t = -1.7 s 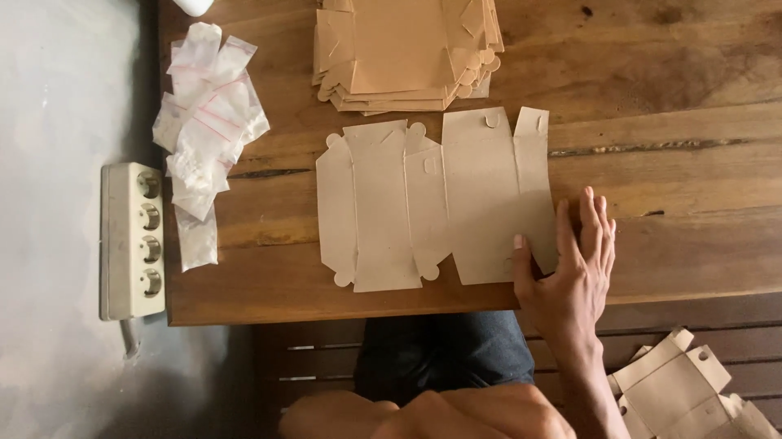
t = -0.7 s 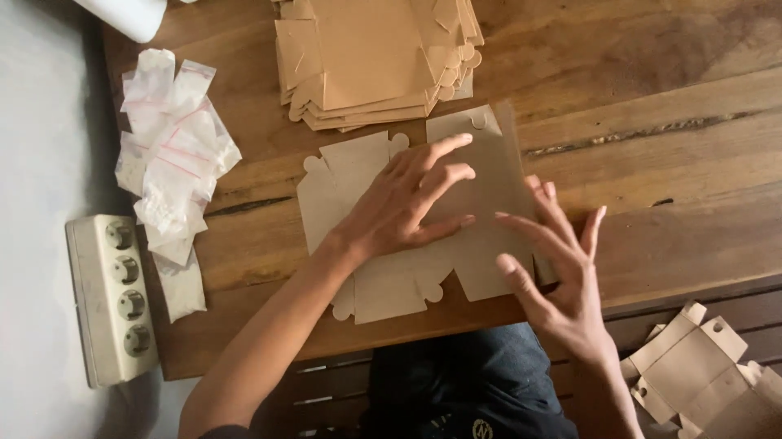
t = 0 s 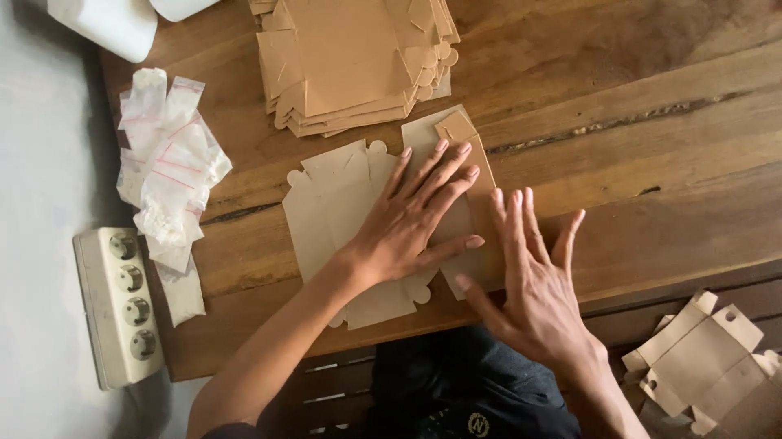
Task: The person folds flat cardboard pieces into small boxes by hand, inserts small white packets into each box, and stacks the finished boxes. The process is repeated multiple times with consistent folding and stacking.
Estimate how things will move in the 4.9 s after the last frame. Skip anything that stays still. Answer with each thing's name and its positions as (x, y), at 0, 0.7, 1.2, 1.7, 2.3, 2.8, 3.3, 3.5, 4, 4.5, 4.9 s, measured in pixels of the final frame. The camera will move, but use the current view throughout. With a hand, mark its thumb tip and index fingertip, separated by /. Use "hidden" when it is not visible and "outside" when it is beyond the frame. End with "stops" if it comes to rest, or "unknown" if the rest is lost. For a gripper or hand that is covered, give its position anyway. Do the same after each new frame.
left hand: (480, 243)/(477, 168) (493, 253)/(469, 164) (481, 231)/(466, 171) (483, 230)/(462, 179) (478, 230)/(463, 171) stops
right hand: (459, 278)/(506, 193) (503, 238)/(590, 164) (483, 179)/(559, 100) (467, 128)/(533, 48) (558, 287)/(569, 234) unknown

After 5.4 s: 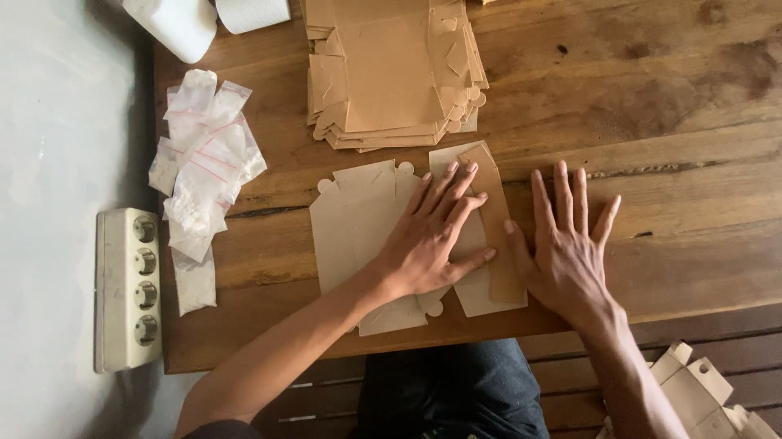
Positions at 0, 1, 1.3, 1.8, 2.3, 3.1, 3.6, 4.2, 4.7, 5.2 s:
flat die-cut cardboard box blank: (424, 233) (424, 234) (424, 233) (424, 233) (425, 234) (469, 270) (421, 233) (419, 240) stops
left hand: (494, 255)/(482, 200) (494, 255)/(483, 200) (492, 253)/(483, 199) (494, 253)/(484, 200) (491, 255)/(482, 197) (371, 153)/(428, 159) (248, 92)/(348, 101) (475, 301)/(489, 193) (473, 300)/(483, 188) (474, 298)/(479, 201)
right hand: (509, 226)/(537, 171) (507, 229)/(531, 172) (515, 276)/(540, 223) (506, 238)/(531, 183) (495, 174)/(522, 120) (587, 245)/(596, 212) (526, 222)/(531, 210) (528, 219)/(522, 206) (505, 245)/(488, 216) (491, 257)/(485, 230)

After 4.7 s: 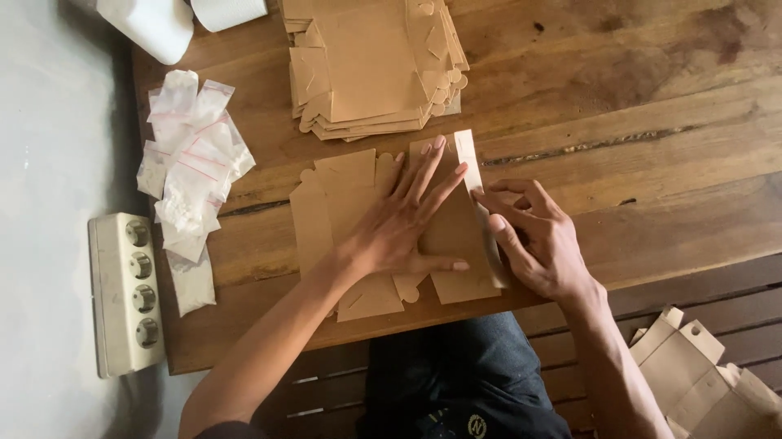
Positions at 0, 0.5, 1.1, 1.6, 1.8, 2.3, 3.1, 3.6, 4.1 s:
left hand: (468, 276)/(469, 166) (468, 274)/(466, 180) (476, 277)/(456, 184) (478, 279)/(456, 185) (480, 276)/(455, 187) (471, 225)/(451, 194) (476, 234)/(459, 211) (475, 239)/(459, 210) (476, 238)/(453, 213)
right hand: (493, 219)/(476, 192) (482, 233)/(473, 207) (485, 270)/(485, 221) (476, 204)/(471, 155) (474, 178)/(478, 129) (470, 122)/(489, 77) (490, 261)/(514, 208) (483, 221)/(506, 162) (468, 153)/(498, 96)

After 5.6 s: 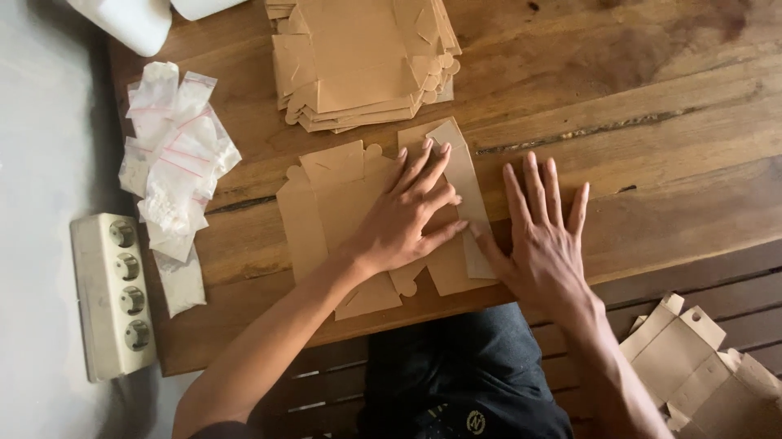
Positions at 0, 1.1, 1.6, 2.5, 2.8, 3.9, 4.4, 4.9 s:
flat die-cut cardboard box blank: (400, 216) (399, 217) (399, 216) (400, 216) (401, 218) (399, 217) (402, 215) (406, 102)
left hand: (465, 224)/(451, 207) (462, 223)/(449, 208) (462, 222)/(452, 206) (464, 221)/(447, 202) (455, 217)/(443, 202) (457, 217)/(449, 141) (396, 157)/(387, 106) (109, 83)/(203, 43)
right hand: (475, 229)/(509, 164) (476, 208)/(500, 147) (485, 242)/(507, 184) (459, 132)/(469, 82) (468, 177)/(473, 126) (453, 161)/(465, 104) (508, 183)/(486, 182) (513, 143)/(526, 150)

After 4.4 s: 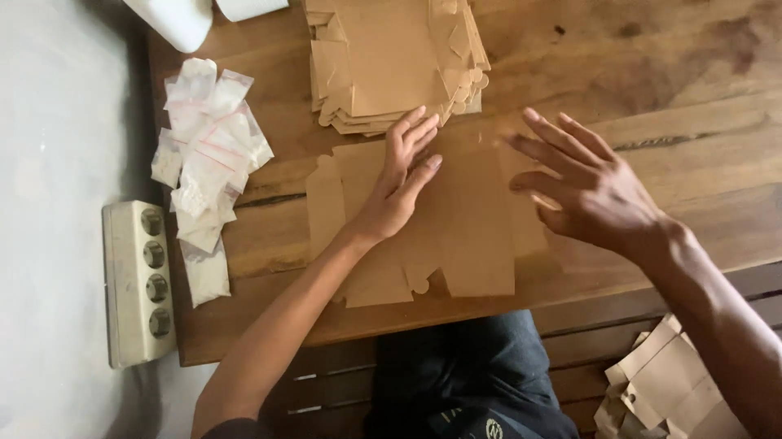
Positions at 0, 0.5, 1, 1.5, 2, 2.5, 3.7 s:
flat die-cut cardboard box blank: (430, 217) (448, 108) (422, 135) (417, 145) (415, 153) stops
left hand: (433, 160)/(426, 112) (177, 72)/(264, 41) (387, 123)/(383, 104) (465, 218)/(464, 176) (486, 221)/(466, 166) (483, 225)/(467, 159) (483, 243)/(469, 156)
right hand: (535, 191)/(515, 188) (548, 152)/(560, 159) (463, 226)/(465, 194) (522, 243)/(533, 200) (496, 269)/(490, 234) (488, 235)/(533, 184) (490, 231)/(537, 178)

